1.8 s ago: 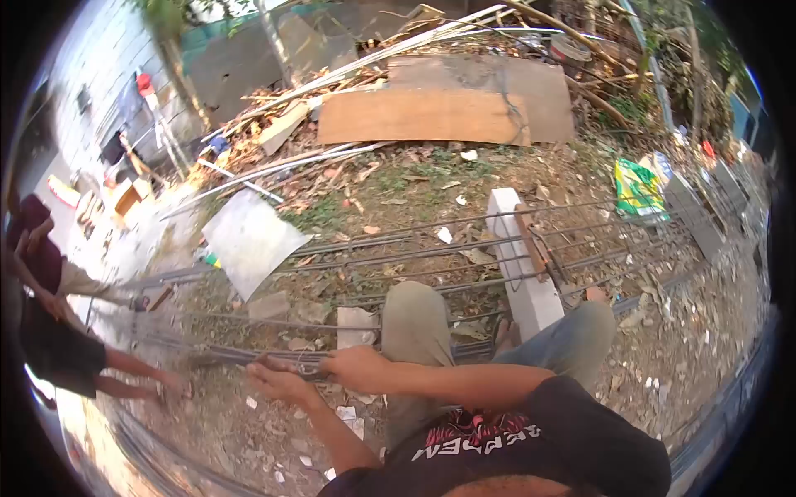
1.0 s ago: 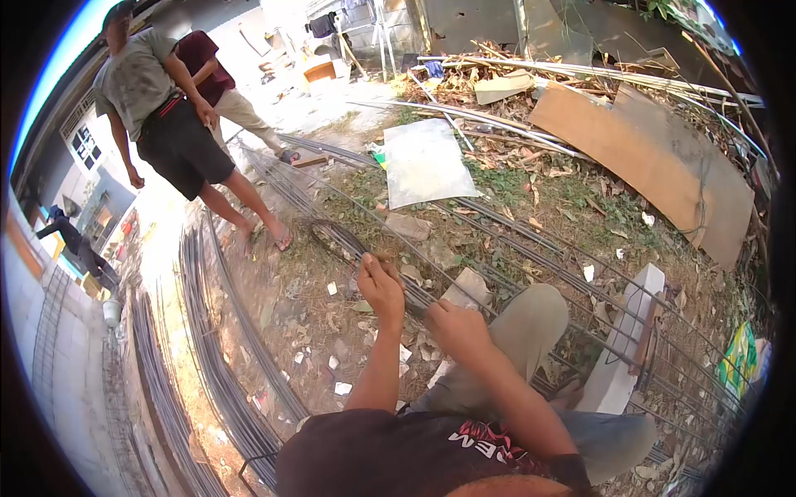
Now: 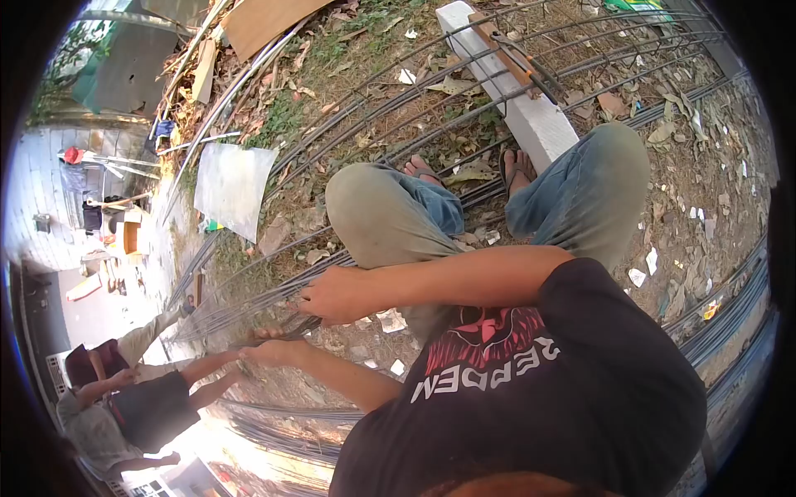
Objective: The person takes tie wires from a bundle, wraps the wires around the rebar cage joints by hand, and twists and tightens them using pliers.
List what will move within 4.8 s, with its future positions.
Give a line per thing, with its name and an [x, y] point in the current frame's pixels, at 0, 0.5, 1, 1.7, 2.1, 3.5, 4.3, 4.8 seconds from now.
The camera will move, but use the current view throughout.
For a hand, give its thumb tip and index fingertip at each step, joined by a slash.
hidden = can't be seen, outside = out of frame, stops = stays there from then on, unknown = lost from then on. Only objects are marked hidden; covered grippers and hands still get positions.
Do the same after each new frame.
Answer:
bundle of dark tie wires: [281, 335] [273, 332] [277, 329] [278, 333] [278, 332] [274, 339] [281, 338] [298, 334]
right hand: [326, 316]/[325, 308] [328, 317]/[328, 310] [326, 315]/[322, 310] [332, 309]/[324, 303] [330, 310]/[321, 304] [314, 315]/[317, 307] [309, 303]/[309, 298] [329, 328]/[326, 323]

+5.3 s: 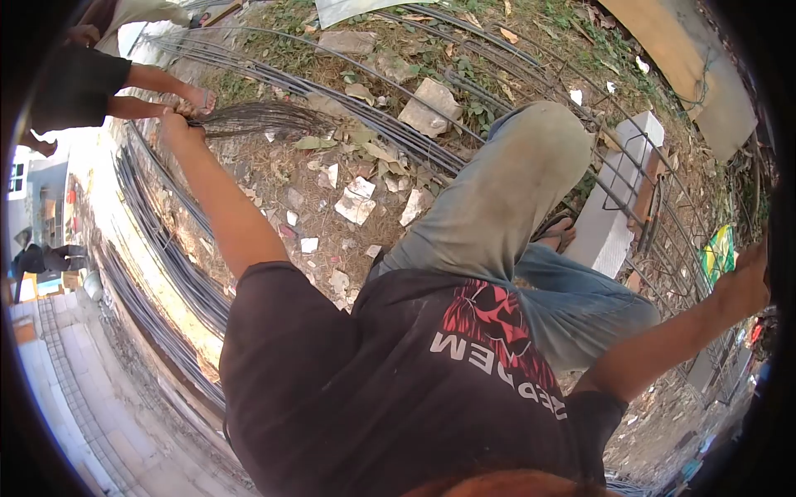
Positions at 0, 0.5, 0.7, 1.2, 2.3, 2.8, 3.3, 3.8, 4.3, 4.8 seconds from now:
bundle of dark tie wires: [243, 118] [346, 114] [392, 141] hidden hidden hidden hidden hidden hidden hidden
thin tie wire strand: hidden hidden hidden [734, 143] [690, 104] [706, 160] [726, 172] [715, 202] [713, 207] [706, 187]
left hand: [167, 106]/[179, 101] [354, 126]/[344, 127] [383, 114]/[367, 103] unknown

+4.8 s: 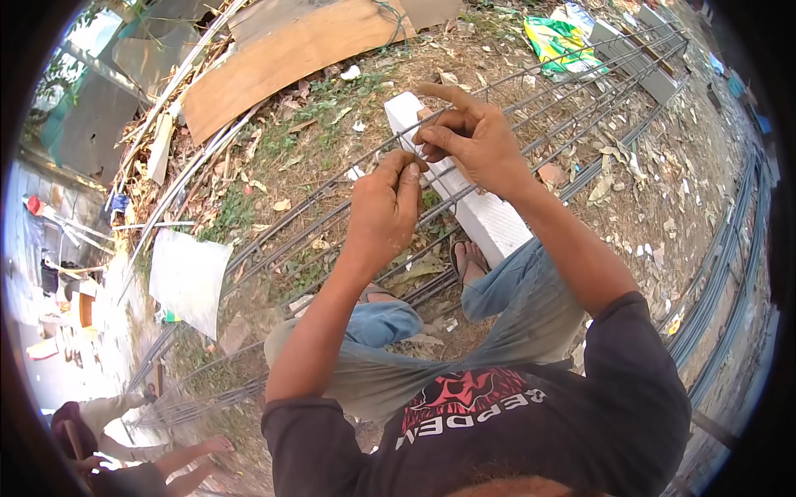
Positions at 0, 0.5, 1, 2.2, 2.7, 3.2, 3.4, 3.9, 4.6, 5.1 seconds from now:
thin tie wire strand: [419, 155] [423, 157] [437, 157] [252, 256] [163, 178] [201, 151] [203, 119] [216, 123] [181, 158] [274, 147]
left hand: [414, 167]/[422, 174] [417, 171]/[425, 177] [442, 180]/[457, 194] [141, 208]/[150, 199] [152, 182]/[166, 174] [199, 152]/[214, 146] [206, 134]/[225, 129] [216, 129]/[231, 129] [174, 163]/[183, 164] [271, 147]/[292, 149]
right hand: [429, 133]/[418, 107] [430, 138]/[415, 126] [437, 109]/[427, 110] [413, 276]/[390, 272] [420, 193]/[440, 142] [387, 241]/[382, 225] [407, 197]/[403, 190] [393, 276]/[388, 282] [394, 281]/[383, 293] [395, 247]/[390, 234]

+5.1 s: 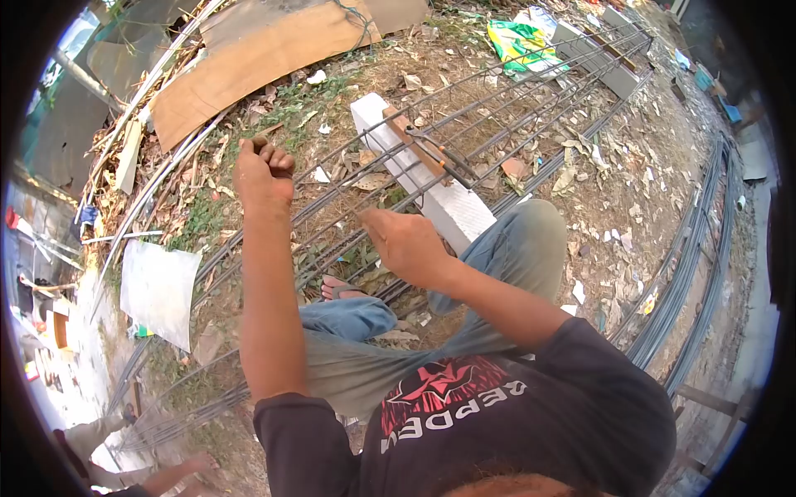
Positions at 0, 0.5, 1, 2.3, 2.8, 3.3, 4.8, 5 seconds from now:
thin tie wire strand: [249, 137] [269, 85] [225, 119] [192, 114] [224, 118] [199, 152] [485, 191] [475, 164]
left hand: [246, 137]/[267, 139] [267, 97]/[266, 136] [220, 118]/[221, 148] [200, 120]/[205, 149] [222, 124]/[235, 141] [196, 146]/[206, 153] [334, 188]/[336, 214] [368, 207]/[346, 228]
right hand: [368, 229]/[363, 216] [360, 256]/[365, 250] [352, 264]/[342, 262] [407, 192]/[409, 194] [389, 284]/[391, 281] [409, 246]/[399, 259] [417, 50]/[402, 45] [422, 66]/[408, 58]

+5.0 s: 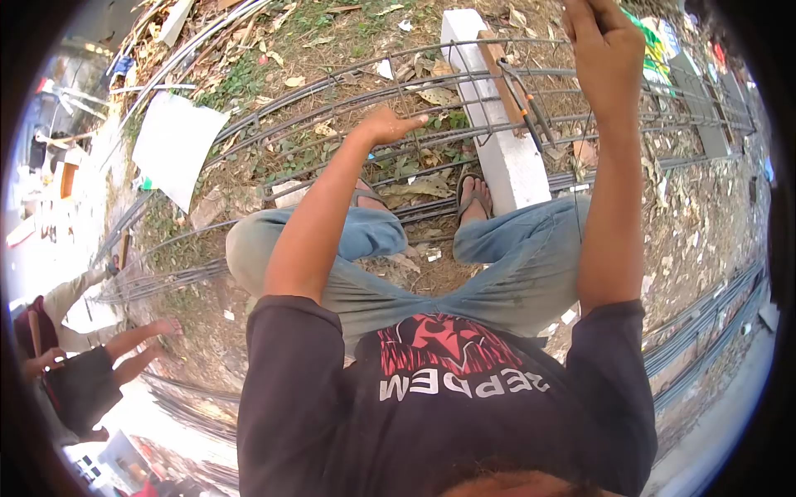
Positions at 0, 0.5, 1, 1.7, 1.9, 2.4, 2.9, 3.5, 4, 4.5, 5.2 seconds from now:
thin tie wire strand: [581, 143] [549, 11] [403, 54] [425, 56] [406, 74] [402, 89] [399, 93] [398, 91] [398, 90] [401, 91] [402, 82]
left hand: [428, 122]/[393, 134] [424, 128]/[410, 128] [340, 14]/[345, 27] [401, 75]/[394, 73] [395, 75]/[390, 76] [391, 89]/[388, 103] [394, 94]/[389, 97] [395, 91]/[391, 88] [397, 89]/[393, 89] [400, 93]/[394, 90] [396, 99]/[396, 95]
right hand: [572, 6]/outside [554, 3]/outside [466, 63]/[451, 53] [468, 61]/[460, 55] [427, 80]/[426, 77] [415, 99]/[415, 93] [411, 102]/[413, 96] [407, 102]/[409, 97] [407, 97]/[410, 101] [409, 91]/[409, 93] [416, 78]/[416, 69]

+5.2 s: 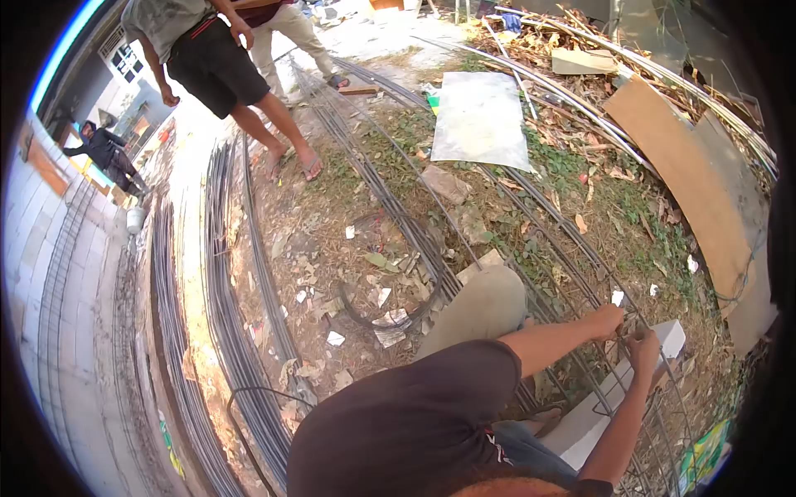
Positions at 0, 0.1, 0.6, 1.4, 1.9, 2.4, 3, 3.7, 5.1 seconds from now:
thin tie wire strand: [624, 333] [627, 331] [627, 335] [618, 351] [612, 362] [627, 363] [628, 324] [630, 325] [629, 348]
left hand: [610, 335]/[613, 333] [612, 336]/[611, 333] [618, 340]/[614, 333] [616, 339]/[614, 336] [617, 340]/[614, 337] [618, 341]/[614, 335] [619, 332]/[621, 328] [618, 337]/[619, 334] [621, 354]/[623, 349]
right hand: [631, 343]/[636, 338] [635, 342]/[642, 339] [627, 336]/[622, 351] [612, 372]/[614, 376] [599, 390]/[603, 394] [631, 395]/[631, 394] [640, 334]/[638, 333] [640, 338]/[641, 336] [649, 402]/[649, 403]

